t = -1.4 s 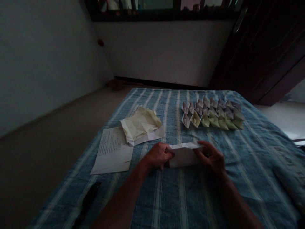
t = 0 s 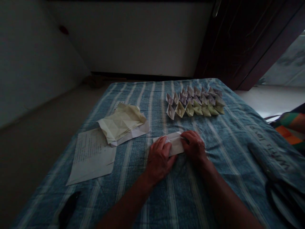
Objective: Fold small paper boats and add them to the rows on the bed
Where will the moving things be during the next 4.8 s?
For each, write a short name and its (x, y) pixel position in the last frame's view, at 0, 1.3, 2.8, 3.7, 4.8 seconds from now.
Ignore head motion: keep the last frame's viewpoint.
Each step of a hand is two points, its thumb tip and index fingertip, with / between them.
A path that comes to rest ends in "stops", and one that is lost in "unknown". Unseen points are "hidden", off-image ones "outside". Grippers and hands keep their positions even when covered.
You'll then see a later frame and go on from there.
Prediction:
creased white paper sheet: (173, 143) (168, 143) (169, 138) (166, 135) (167, 139)
left hand: (175, 156)/(172, 147) (158, 148)/(162, 137) (165, 148)/(171, 145) (163, 138)/(161, 133) (160, 141)/(158, 137)
right hand: (184, 138)/(179, 138) (179, 140)/(176, 140) (181, 136)/(179, 135) (176, 143)/(177, 132) (182, 138)/(182, 131)

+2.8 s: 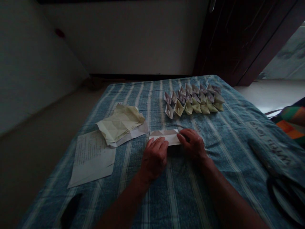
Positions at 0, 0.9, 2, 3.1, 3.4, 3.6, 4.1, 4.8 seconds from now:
creased white paper sheet: (168, 137) (164, 135) (166, 138) (167, 139) (165, 145) (162, 146) stops
left hand: (165, 148)/(170, 145) (161, 138)/(160, 133) (158, 141)/(157, 137) (166, 150)/(169, 144) (164, 159)/(166, 151) (164, 162)/(165, 155) (165, 167)/(168, 161) (164, 163)/(167, 156)
right hand: (179, 135)/(178, 134) (175, 142)/(176, 131) (181, 137)/(180, 130) (177, 139)/(174, 138) (173, 144)/(169, 141) (169, 149)/(166, 145) (171, 145)/(168, 143) (177, 141)/(171, 139)

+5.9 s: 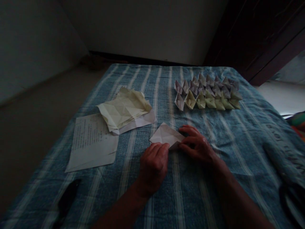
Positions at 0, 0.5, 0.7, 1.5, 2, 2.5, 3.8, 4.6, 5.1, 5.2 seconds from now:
left hand: (168, 150)/(171, 147) (166, 150)/(169, 145) (169, 152)/(172, 151) (176, 164)/(179, 154) (177, 163)/(179, 154) (177, 163)/(179, 155) (160, 148)/(158, 142) (161, 148)/(160, 145) (164, 150)/(166, 145) (164, 150)/(167, 145)
right hand: (180, 145)/(181, 148) (179, 142)/(183, 145) (179, 143)/(183, 145) (181, 141)/(181, 142) (180, 143)/(178, 141) (186, 142)/(180, 142) (174, 145)/(169, 146) stops

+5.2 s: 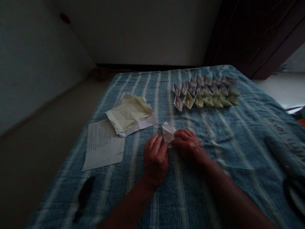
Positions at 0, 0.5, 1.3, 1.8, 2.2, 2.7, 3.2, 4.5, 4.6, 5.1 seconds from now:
creased white paper sheet: (169, 134) (169, 134) (170, 133) (170, 132) (170, 131) (169, 128) (170, 128) (172, 126) stops
left hand: (166, 148)/(168, 144) (168, 149)/(169, 145) (169, 151)/(173, 143) (170, 150)/(173, 144) (169, 144)/(171, 143) (168, 140)/(166, 132) (168, 135)/(167, 129) (173, 134)/(170, 129) stops
right hand: (176, 143)/(171, 145) (177, 142)/(169, 139) (177, 142)/(172, 140) (174, 142)/(172, 137) (173, 141)/(171, 136) (171, 140)/(172, 136) (171, 138)/(173, 136) (174, 135)/(175, 133) stops

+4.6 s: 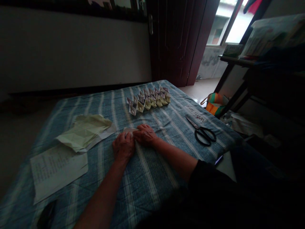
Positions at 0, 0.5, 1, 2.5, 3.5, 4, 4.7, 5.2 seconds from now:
creased white paper sheet: (132, 132) (131, 132) (131, 132) (134, 133) (136, 137) (137, 138) (137, 139) (135, 140)
left hand: (133, 137)/(131, 135) (133, 136)/(131, 135) (133, 137)/(131, 134) (131, 139)/(131, 134) (133, 141)/(131, 136) (133, 142)/(133, 138) (133, 144)/(133, 139) (130, 144)/(132, 141)
right hand: (134, 137)/(135, 136) (134, 137)/(135, 136) (134, 137)/(136, 135) (134, 143)/(133, 142) (138, 145)/(141, 143) (140, 146)/(144, 143) (146, 140)/(147, 136) (141, 140)/(142, 139)

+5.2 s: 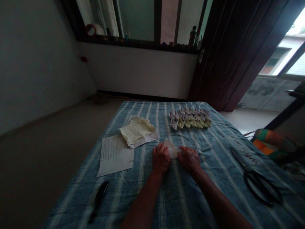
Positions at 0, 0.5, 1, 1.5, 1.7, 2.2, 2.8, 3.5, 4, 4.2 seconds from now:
creased white paper sheet: (172, 149) (171, 150) (173, 153) (173, 157) (173, 156) (173, 153) stops
left hand: (167, 152)/(169, 149) (165, 152)/(169, 152) (169, 153)/(170, 153) (170, 152)/(172, 152) (170, 152)/(173, 152) (169, 153)/(171, 154) (172, 159)/(173, 156) (169, 157)/(173, 156) (168, 158)/(170, 160) (168, 158)/(170, 160)
right hand: (179, 153)/(179, 152) (176, 158)/(177, 161) (179, 151)/(179, 155) (171, 144)/(166, 144) (171, 143)/(168, 144) (179, 146)/(176, 146) (180, 154)/(181, 155) (177, 156)/(177, 157) stops

